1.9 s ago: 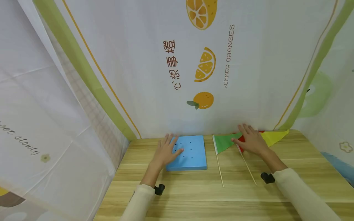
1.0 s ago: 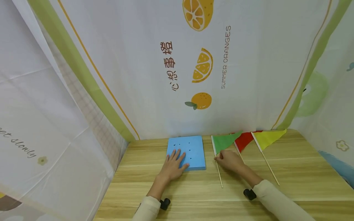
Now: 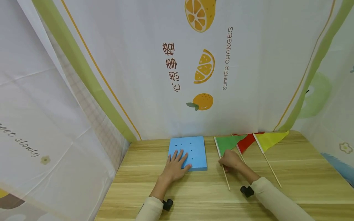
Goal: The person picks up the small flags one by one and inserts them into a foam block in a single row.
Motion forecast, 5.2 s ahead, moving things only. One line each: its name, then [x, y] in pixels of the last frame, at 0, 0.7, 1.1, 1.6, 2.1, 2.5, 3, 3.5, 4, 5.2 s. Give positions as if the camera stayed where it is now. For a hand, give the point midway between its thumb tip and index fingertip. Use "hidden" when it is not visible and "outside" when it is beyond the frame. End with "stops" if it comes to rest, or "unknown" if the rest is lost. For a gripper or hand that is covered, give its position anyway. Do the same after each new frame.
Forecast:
green pennant flag on a stick: [224, 143] [218, 130] [215, 114] [208, 110] [202, 107] [197, 107] [195, 108] [194, 110] [193, 113] [194, 117]
right hand: [221, 166] [216, 154] [211, 143] [203, 133] [196, 128] [191, 126] [189, 125] [188, 127] [187, 130] [210, 132]

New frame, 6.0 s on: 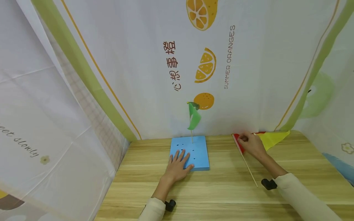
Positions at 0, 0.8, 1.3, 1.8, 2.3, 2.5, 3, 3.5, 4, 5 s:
red pennant flag on a stick: [240, 144] [240, 144] [240, 144] [243, 141] [243, 139] [242, 137] [239, 133] [237, 125] [238, 118] [228, 107]
right hand: [236, 140] [242, 158] [244, 161] [243, 161] [241, 158] [240, 157] [238, 153] [236, 148] [234, 143] [221, 135]

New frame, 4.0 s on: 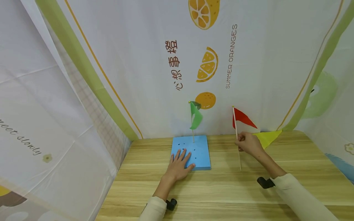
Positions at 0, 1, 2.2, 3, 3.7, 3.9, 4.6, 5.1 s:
red pennant flag on a stick: [240, 117] [230, 106] [212, 103] [200, 105] [195, 109] [194, 110] [194, 114] [195, 114]
right hand: [235, 143] [223, 135] [205, 132] [195, 131] [190, 132] [189, 133] [190, 135] [192, 136]

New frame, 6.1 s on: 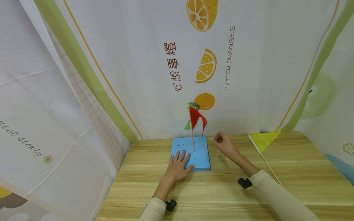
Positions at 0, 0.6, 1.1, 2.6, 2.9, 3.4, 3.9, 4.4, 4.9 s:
yellow pennant flag on a stick: [262, 140] [262, 140] [262, 140] [264, 141] [265, 141] [269, 142] [263, 139] [257, 134] [252, 121]
right hand: [212, 142] [233, 140] [250, 141] [265, 160] [265, 162] [265, 162] [261, 158] [256, 152] [248, 145]

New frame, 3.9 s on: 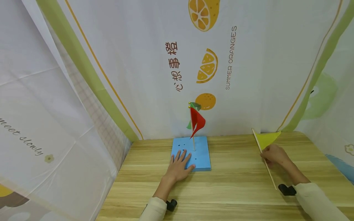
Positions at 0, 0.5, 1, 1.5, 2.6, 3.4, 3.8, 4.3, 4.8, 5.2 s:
yellow pennant flag on a stick: [264, 139] [258, 134] [254, 122] [249, 114] [237, 108] [225, 106] [210, 116] [204, 118] [199, 120] [197, 125]
right hand: [262, 158] [257, 152] [249, 145] [243, 139] [228, 133] [215, 131] [206, 130] [197, 133] [191, 136] [191, 140]

